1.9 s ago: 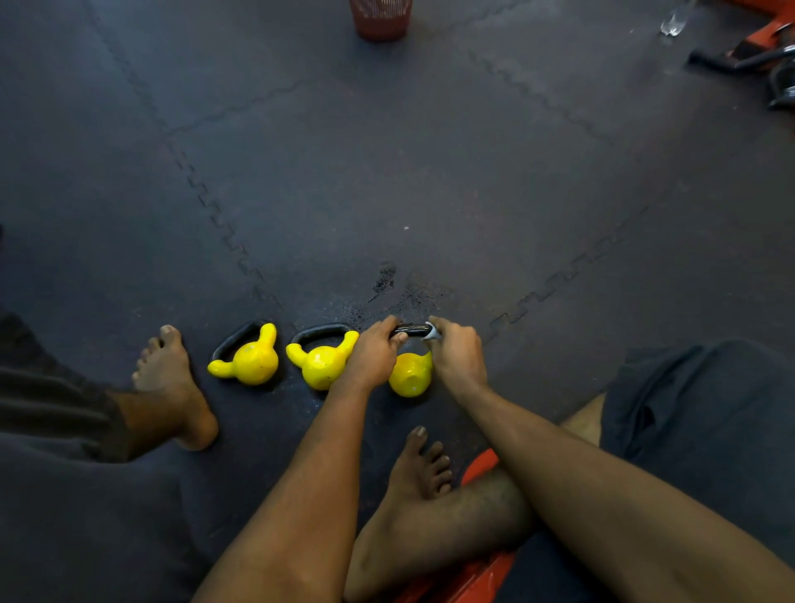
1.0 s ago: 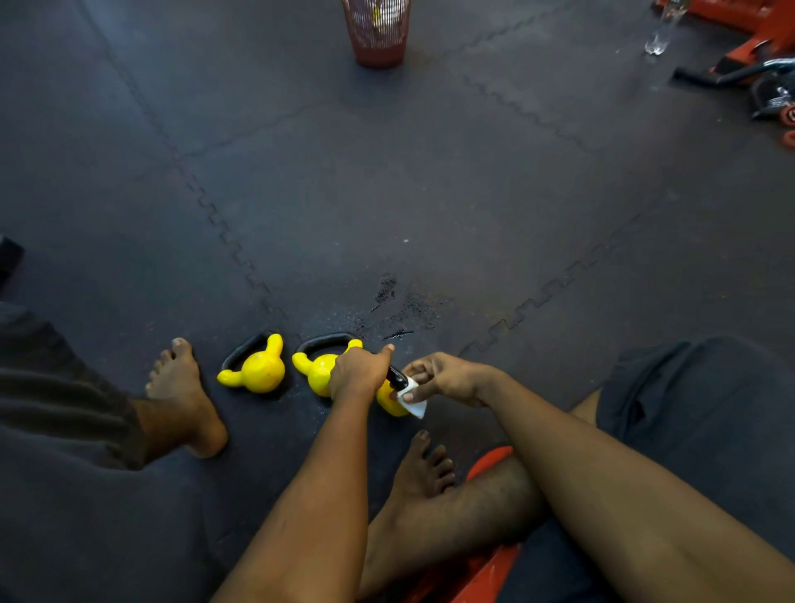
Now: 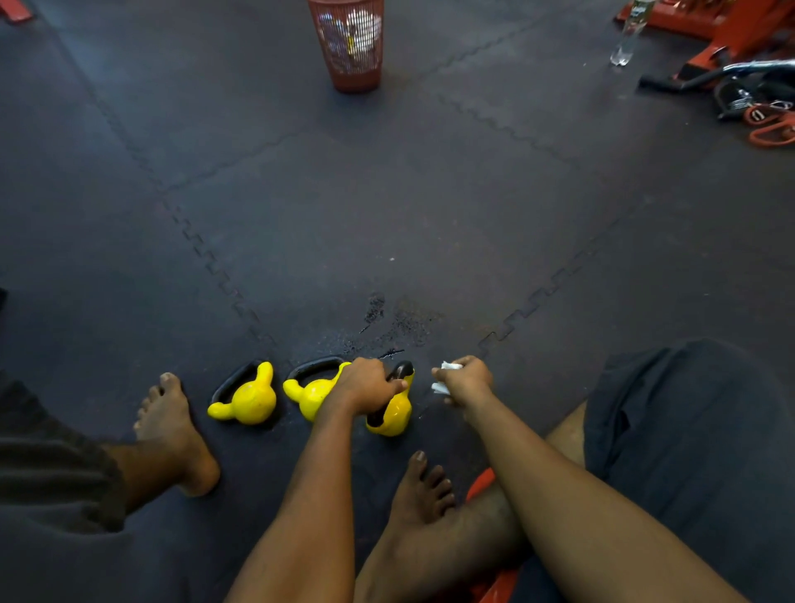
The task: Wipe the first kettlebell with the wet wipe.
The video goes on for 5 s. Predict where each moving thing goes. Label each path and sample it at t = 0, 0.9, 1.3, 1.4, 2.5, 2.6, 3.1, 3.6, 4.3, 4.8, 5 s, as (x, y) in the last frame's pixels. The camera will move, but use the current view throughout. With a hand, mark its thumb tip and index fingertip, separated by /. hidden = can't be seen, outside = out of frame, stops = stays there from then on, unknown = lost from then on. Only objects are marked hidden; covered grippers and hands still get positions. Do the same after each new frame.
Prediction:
yellow kettlebell with black handle: (391, 408) (401, 387) (400, 389) (401, 388) (399, 391) (399, 390) (395, 388) (394, 389) (392, 390) (399, 390) (400, 392)
white wet wipe: (443, 378) (429, 355) (422, 353) (425, 364) (416, 349) (418, 356) (413, 358) (409, 362) (409, 364) (419, 363) (419, 356)
left hand: (405, 379)/(378, 390) (387, 361)/(382, 373) (385, 362)/(382, 374) (385, 362)/(382, 374) (380, 363)/(380, 374) stops
right hand: (434, 369)/(450, 369) (427, 357)/(430, 351) (426, 361)/(422, 352) (424, 363)/(418, 355) (424, 362)/(419, 354) (422, 363)/(418, 354) (417, 375)/(408, 360) (413, 379)/(403, 363) (413, 377)/(404, 361) (431, 383)/(419, 367) (422, 361)/(419, 355)

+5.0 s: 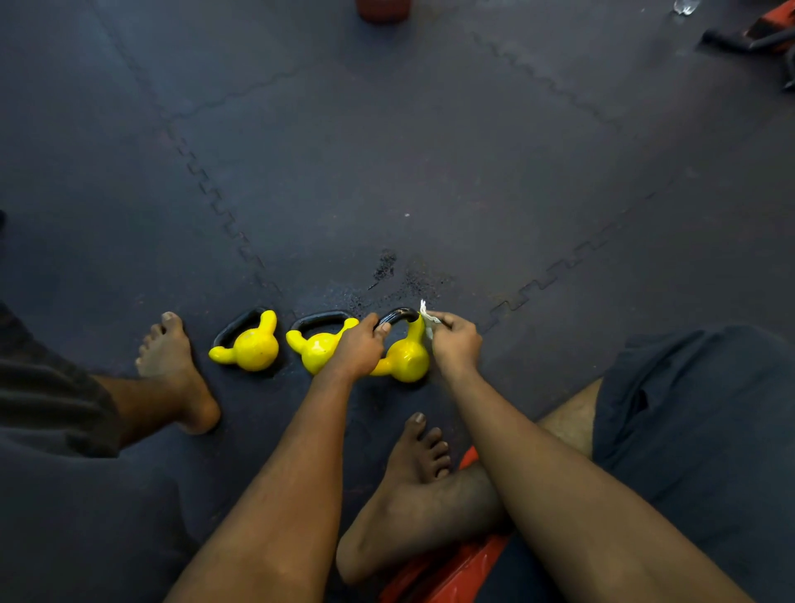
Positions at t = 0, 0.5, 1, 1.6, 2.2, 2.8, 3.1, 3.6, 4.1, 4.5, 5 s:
yellow kettlebell with black handle: (405, 353) (403, 352) (406, 353) (407, 354) (406, 355) (404, 360) (406, 365) stops
white wet wipe: (429, 318) (429, 325) (428, 326) (425, 317) (426, 314) (432, 333) (413, 339) (441, 347) (436, 355) (440, 356) (415, 366)
left hand: (386, 324)/(382, 334) (385, 323)/(383, 333) (386, 324)/(384, 333) (388, 327)/(386, 332) (387, 326)/(385, 331) (390, 328)/(382, 336) (403, 334)/(392, 337) (413, 343)/(407, 340) (413, 344)/(407, 343) stops
right hand: (431, 324)/(428, 317) (432, 328)/(427, 322) (429, 333)/(423, 324) (432, 328)/(423, 317) (432, 326)/(423, 313) (430, 336)/(418, 331) (423, 337)/(411, 339) (438, 347)/(426, 343) (436, 353)/(425, 350) (438, 352)/(429, 348) (434, 357)/(423, 353)

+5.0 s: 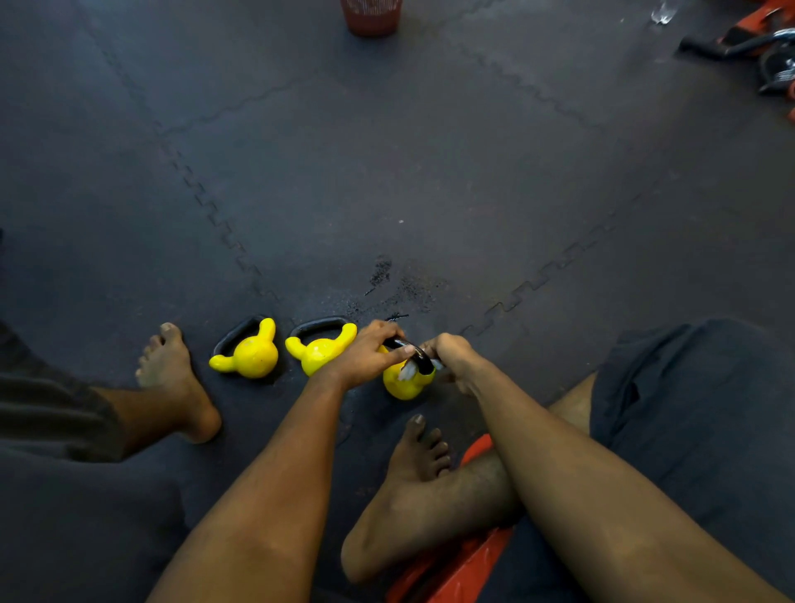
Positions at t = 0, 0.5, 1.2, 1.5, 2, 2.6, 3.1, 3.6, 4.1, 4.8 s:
yellow kettlebell with black handle: (405, 373) (405, 372) (408, 360) (408, 360) (412, 361) (412, 363) (414, 358) (410, 353) (402, 350) (403, 349)
white wet wipe: (412, 368) (433, 358) (422, 321) (425, 318) (429, 334) (433, 335) (446, 332) (437, 341) (429, 349) (432, 343)
left hand: (411, 350)/(406, 348) (407, 346)/(402, 345) (394, 335)/(396, 329) (398, 329)/(395, 335) (399, 331)/(401, 335) (401, 329)/(403, 331) (399, 359)/(389, 347) (390, 329)/(387, 321) (388, 328)/(378, 327) (385, 322)/(379, 330)
right hand: (431, 359)/(420, 355) (436, 357)/(425, 353) (430, 324)/(421, 318) (430, 325)/(421, 328) (423, 341)/(428, 327) (430, 343)/(432, 339) (438, 335)/(443, 332) (428, 345)/(428, 335) (421, 349)/(431, 342) (422, 336)/(428, 328)

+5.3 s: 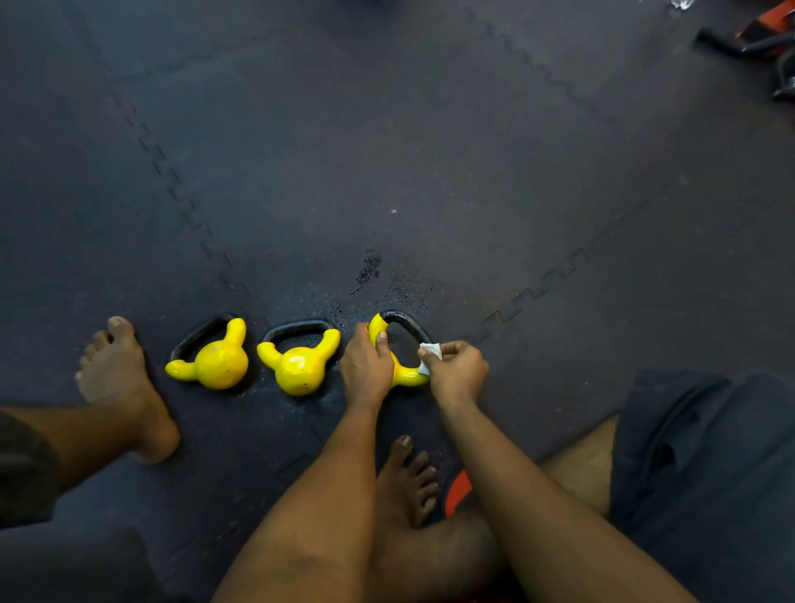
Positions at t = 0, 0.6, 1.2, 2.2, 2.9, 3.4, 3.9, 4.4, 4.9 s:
white wet wipe: (429, 356) (429, 358) (424, 355) (419, 355) (421, 356) (415, 343) (424, 356) (415, 335) (413, 345)
left hand: (380, 333)/(371, 340) (386, 335)/(377, 336) (378, 329)/(376, 339) (382, 321)/(378, 335) (386, 322)/(381, 332) stops
right hand: (421, 348)/(432, 352) (420, 360)/(433, 360) (416, 358)/(432, 360) (417, 365)/(430, 347) (413, 399)/(428, 345) (405, 384)/(421, 337) (405, 391)/(423, 345) (401, 378)/(413, 329) (405, 371)/(417, 331)

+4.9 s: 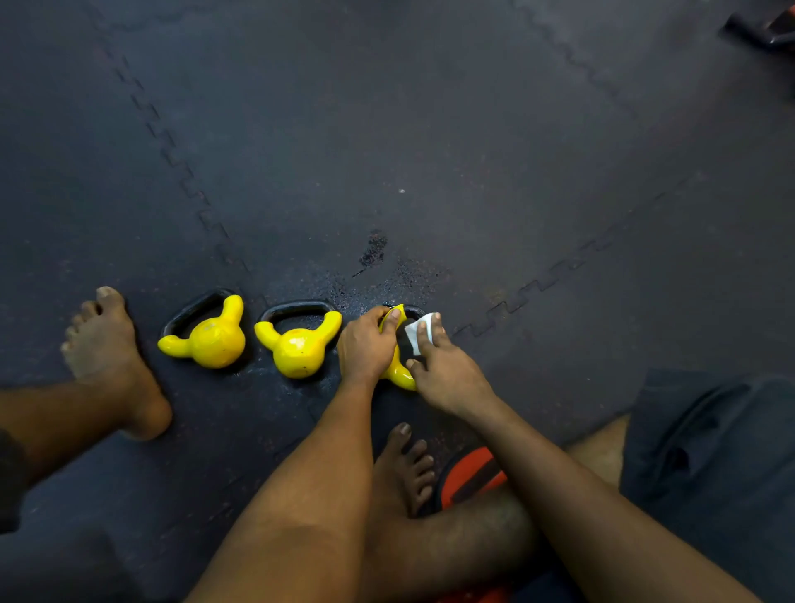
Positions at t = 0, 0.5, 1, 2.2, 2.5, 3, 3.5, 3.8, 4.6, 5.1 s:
white wet wipe: (419, 332) (416, 318) (418, 329) (419, 328) (432, 333) (421, 345) (423, 318) (434, 337) (430, 354) (426, 332)
right hand: (409, 359)/(422, 319) (426, 309)/(419, 330) (425, 308)/(404, 331) (420, 313)/(414, 318) (428, 340)/(438, 318) (420, 322)/(404, 334) (420, 312)/(416, 324) (433, 345)/(442, 331) (421, 354)/(419, 358) (415, 340)/(419, 351)

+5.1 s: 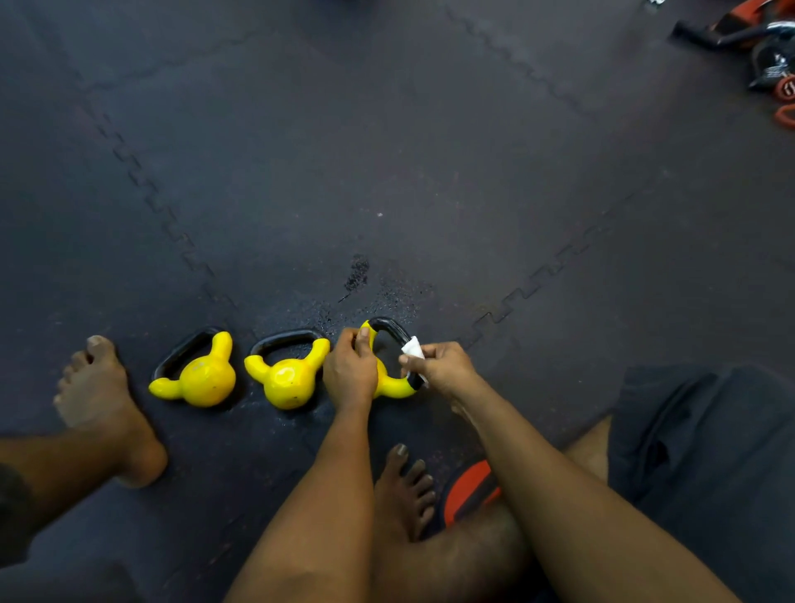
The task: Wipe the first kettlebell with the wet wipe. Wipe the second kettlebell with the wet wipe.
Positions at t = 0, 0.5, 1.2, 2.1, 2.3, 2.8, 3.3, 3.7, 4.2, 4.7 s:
yellow kettlebell with black handle: (381, 369) (417, 313) (432, 295) stops
yellow kettlebell with black handle: (288, 375) (288, 375) (288, 375) (288, 375) (288, 375) (298, 375) (294, 397) (306, 411) (304, 403) (304, 403)
white wet wipe: (412, 351) (446, 283) (455, 263) (336, 357) (342, 358) (352, 344) (352, 366) (355, 376) (347, 385) (322, 379)
left hand: (365, 328)/(365, 342) (391, 277)/(388, 292) (391, 284)/(385, 302) (239, 343)/(247, 349) (259, 343)/(262, 343) (286, 333)/(279, 325) (273, 361)/(264, 356) (298, 373)/(303, 358) (298, 355)/(301, 347) (289, 360)/(291, 351)
right hand: (402, 360)/(408, 370) (435, 287)/(443, 284) (448, 273)/(448, 268) (334, 335)/(330, 341) (344, 330)/(335, 351) (356, 331)/(349, 335) (360, 372)/(350, 358) (358, 380)/(346, 365) (353, 397)/(341, 372) (322, 397)/(317, 374)

